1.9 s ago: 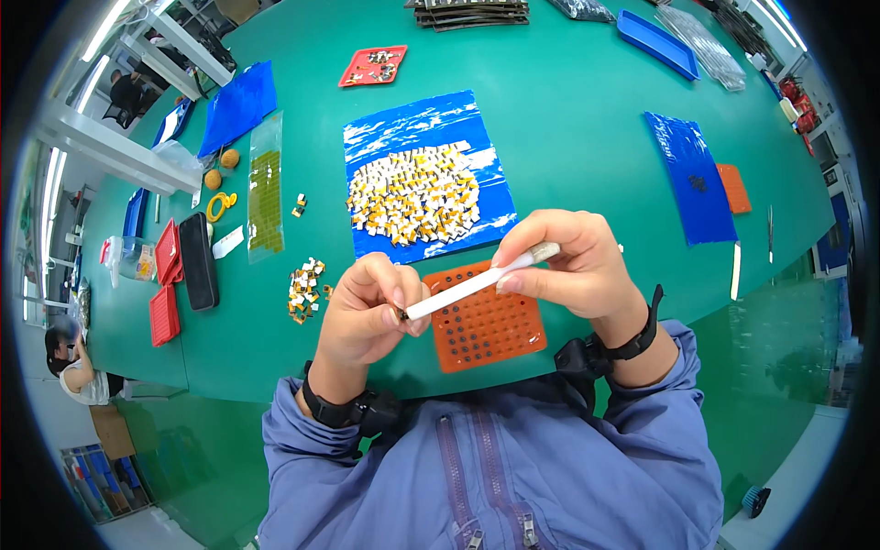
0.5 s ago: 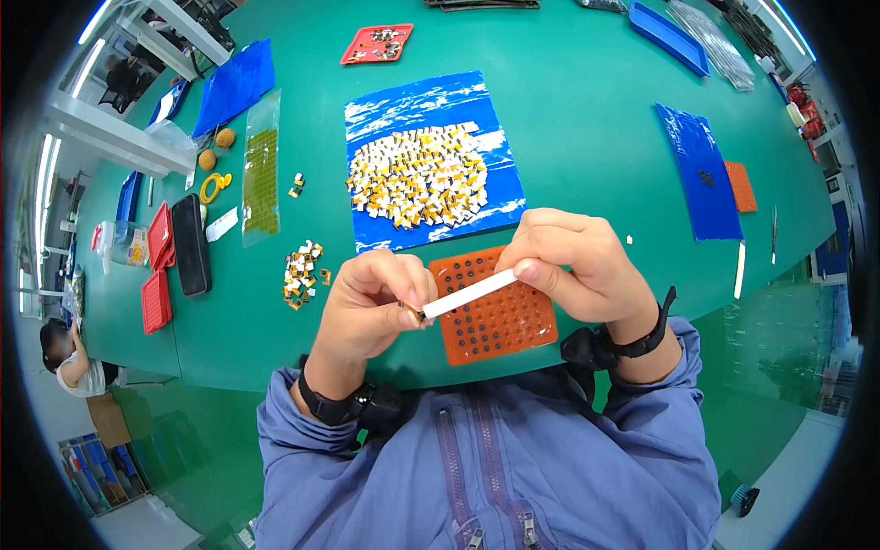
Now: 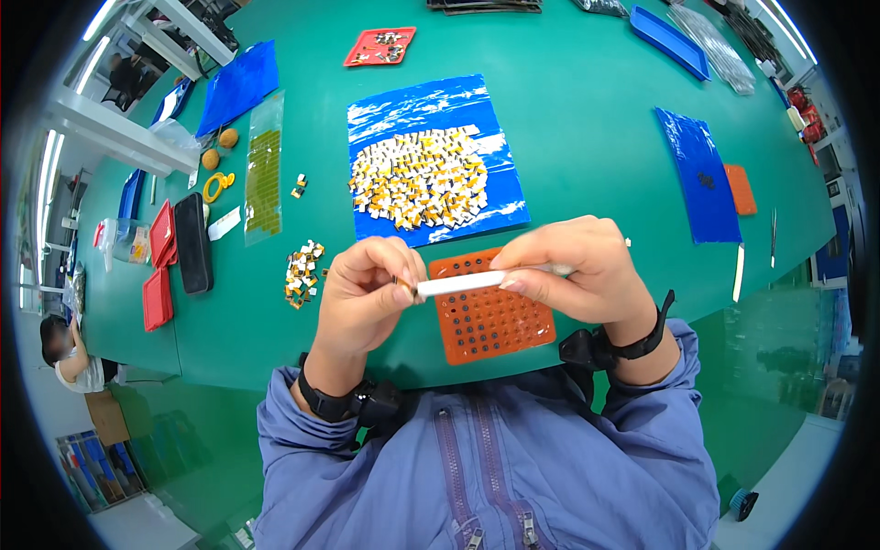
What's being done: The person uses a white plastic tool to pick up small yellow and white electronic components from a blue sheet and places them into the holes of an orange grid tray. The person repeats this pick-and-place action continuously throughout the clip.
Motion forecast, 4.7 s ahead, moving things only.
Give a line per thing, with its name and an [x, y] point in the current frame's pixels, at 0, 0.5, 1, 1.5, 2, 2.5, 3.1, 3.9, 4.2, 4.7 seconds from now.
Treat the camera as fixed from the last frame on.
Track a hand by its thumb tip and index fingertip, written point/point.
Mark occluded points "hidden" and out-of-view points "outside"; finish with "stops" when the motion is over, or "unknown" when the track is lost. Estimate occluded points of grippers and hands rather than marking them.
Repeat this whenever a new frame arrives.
white pen-shaped tool: [490, 278] [531, 314] [516, 314] [547, 278] [539, 252] [503, 268] [492, 269] [490, 278] stops
small yellow and white component: [411, 290] [307, 256] hidden hidden hidden hidden hidden hidden hidden hidden
small yellow and white component: hidden hidden hidden hidden [390, 231] [412, 298] [416, 302] stops
left hand: [410, 292]/[399, 282] [299, 263]/[295, 256] [366, 238]/[365, 220] [394, 228]/[388, 219] [384, 238]/[391, 222] [396, 297]/[397, 287] [407, 300]/[401, 292] [413, 308]/[407, 296] [408, 311]/[402, 298] [405, 306]/[399, 294]
right hand: [509, 280]/[511, 273] [500, 339]/[519, 315] [495, 341]/[515, 315] [524, 292]/[552, 276] [545, 259]/[548, 239] [532, 271]/[527, 253] [516, 260]/[514, 250] [516, 277]/[517, 260] [512, 284]/[513, 267] [507, 285]/[509, 271]

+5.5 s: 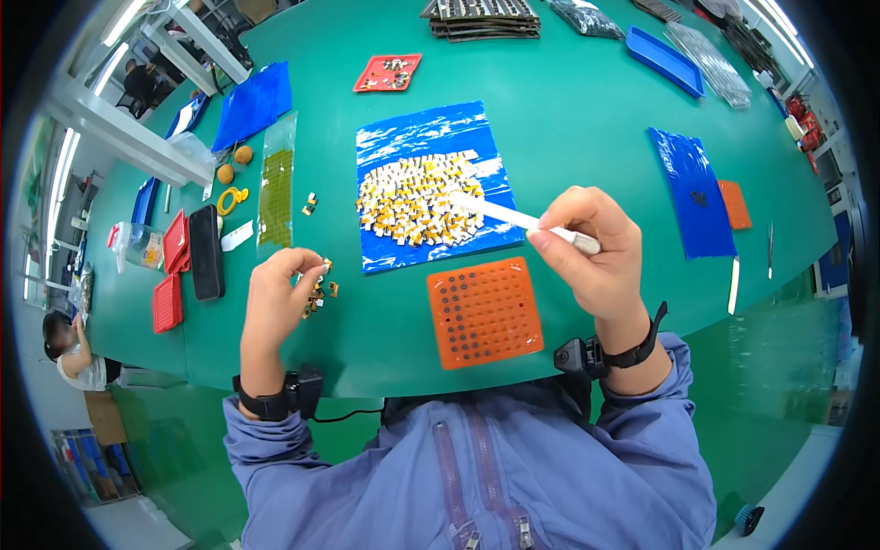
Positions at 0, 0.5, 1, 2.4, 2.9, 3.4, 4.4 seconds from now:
white pen-shaped tool: [523, 221] [538, 212] [526, 272] [487, 273] [482, 284] [482, 291] [472, 270]
small yellow and white component: hidden hidden [399, 243] [410, 302] [412, 305] [415, 312] [403, 274]
left hand: [320, 270]/[317, 264] [415, 246]/[404, 233] [392, 253]/[393, 244] [399, 300]/[397, 294] [404, 302]/[399, 295] [409, 311]/[405, 303] [396, 272]/[390, 271]
right hand: [536, 239]/[544, 228] [542, 225]/[545, 208] [516, 277]/[524, 266] [509, 273]/[508, 261] [506, 287]/[507, 271] [503, 291]/[502, 279] [490, 276]/[491, 264]

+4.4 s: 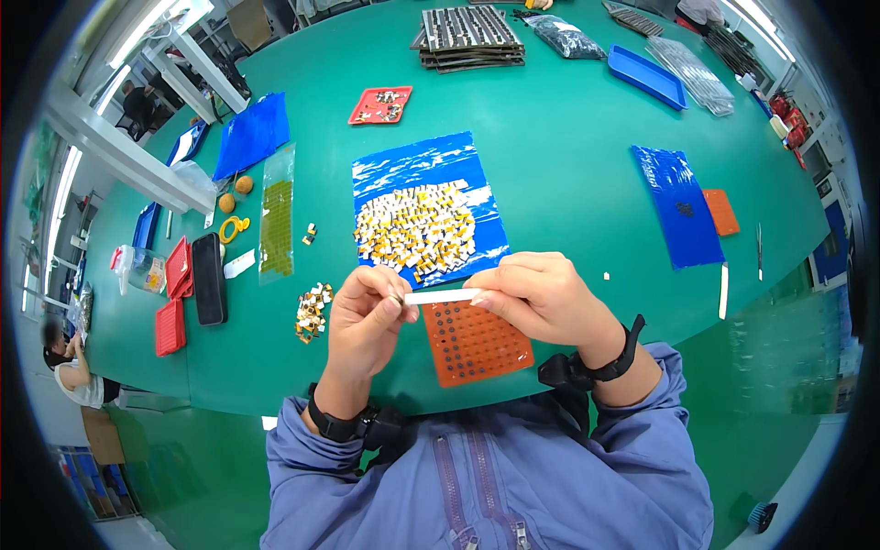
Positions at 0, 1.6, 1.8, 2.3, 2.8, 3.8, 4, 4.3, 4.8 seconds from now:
white pen-shaped tool: [463, 294] [506, 341] [487, 360] [499, 303] [478, 304] [475, 311] [472, 320] [468, 322] [468, 302]
small yellow and white component: hidden hidden [407, 267] [391, 325] [409, 338] [414, 336] [414, 341] [411, 345] [409, 321]
left hand: [393, 297]/[387, 297] [402, 269]/[399, 264] [401, 272]/[397, 267] [383, 326]/[382, 316] [398, 334]/[394, 328] [408, 338]/[402, 328] [406, 340]/[401, 331] [406, 347]/[400, 337] [401, 319]/[393, 314]
right hand: [480, 298]/[481, 288] [478, 362]/[498, 345] [467, 377]/[490, 363] [517, 309]/[517, 292] [498, 305]/[496, 290] [493, 307]/[495, 298] [495, 312]/[497, 301] [488, 315]/[491, 304] [487, 300]/[481, 292]

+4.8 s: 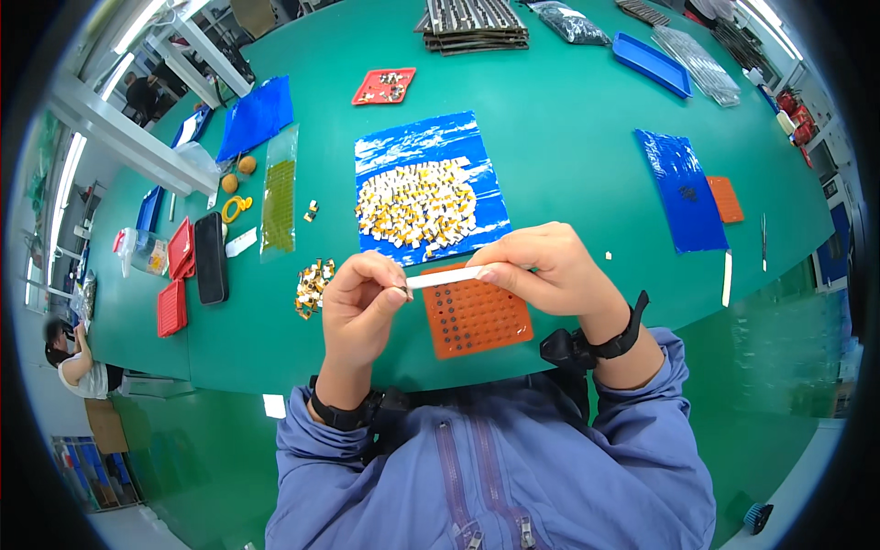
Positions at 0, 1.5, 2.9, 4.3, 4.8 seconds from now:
white pen-shaped tool: [467, 274] [466, 284] [467, 268] [467, 277] [490, 317]
small yellow and white component: hidden [425, 257] [402, 293] [405, 289] hidden
left hand: [400, 289]/[392, 285] [417, 263]/[416, 260] [393, 288]/[391, 284] [397, 286]/[397, 283] [343, 278]/[338, 274]
right hand: [486, 271]/[481, 263] [444, 310]/[463, 288] [491, 263]/[486, 249] [490, 280]/[487, 266] [464, 335]/[480, 320]

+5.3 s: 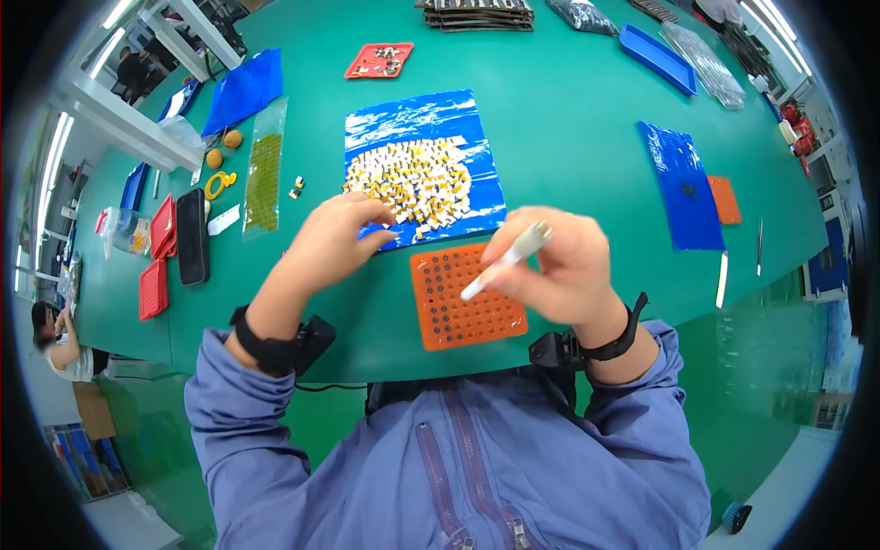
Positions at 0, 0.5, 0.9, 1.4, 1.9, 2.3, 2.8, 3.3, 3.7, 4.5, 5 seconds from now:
white pen-shaped tool: [502, 264] [527, 242] [529, 227] [471, 248] [468, 254] [465, 257] [462, 264] [462, 267] [463, 264] [469, 282] [470, 277]
small yellow and white component: hidden hidden [411, 221] [389, 265] [395, 279] [392, 283] [390, 288] [393, 287] [393, 287] hidden hidden
left hand: [388, 236]/[384, 223] [420, 236]/[411, 228] [408, 227]/[401, 220] [375, 265]/[377, 260] [387, 275]/[384, 269] [384, 281]/[380, 274] [382, 283]/[378, 279] [386, 285]/[382, 277] [385, 285]/[384, 277] [317, 258]/[313, 252] [364, 240]/[362, 225]
right hand: [478, 283]/[499, 262] [509, 240]/[524, 231] [523, 226]/[536, 220] [493, 256]/[490, 237] [492, 245]/[488, 238] [484, 251]/[482, 242] [481, 257]/[482, 244] [485, 266]/[486, 254] [484, 258]/[483, 248] [446, 302]/[467, 282] [450, 292]/[474, 276]

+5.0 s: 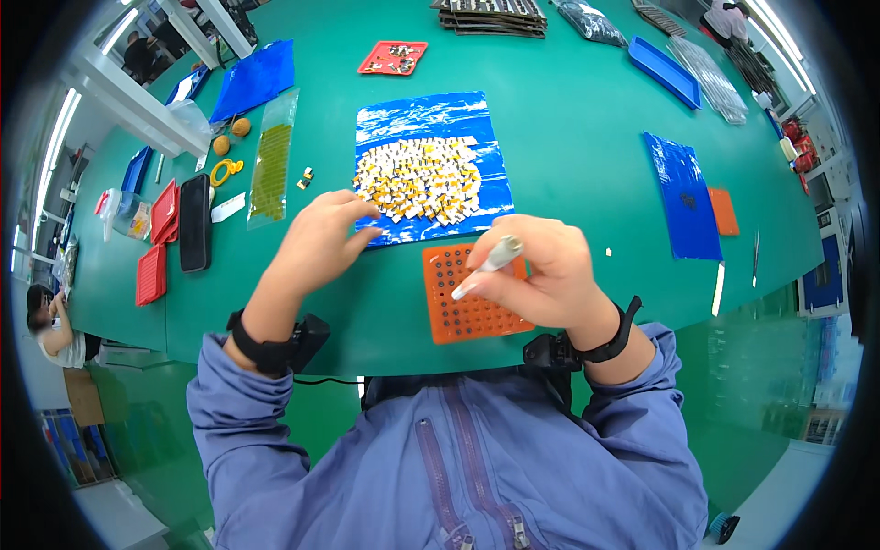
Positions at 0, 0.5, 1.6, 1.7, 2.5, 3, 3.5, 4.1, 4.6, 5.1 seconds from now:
white pen-shaped tool: [484, 271] [529, 244] [471, 252] [471, 249] [466, 267] [465, 270] [464, 267] [498, 267] [483, 319] [554, 254]
small yellow and white component: hidden hidden [399, 279] [398, 278] [400, 287] [403, 291] [397, 286] [385, 242] hidden hidden
left hand: [372, 233]/[371, 218] [382, 222]/[375, 217] [386, 272]/[384, 264] [387, 273]/[384, 265] [395, 285]/[388, 278] [397, 289]/[392, 278] [394, 287]/[388, 277] [371, 237]/[364, 236] [344, 264]/[349, 237] [375, 295]/[380, 252]
right hand: [465, 285]/[488, 269] [519, 240]/[535, 235] [494, 252]/[492, 237] [496, 251]/[494, 237] [488, 267]/[489, 256] [486, 266]/[486, 257] [485, 265]/[484, 256] [493, 284]/[503, 271] [463, 342]/[480, 318] [538, 259]/[557, 253]

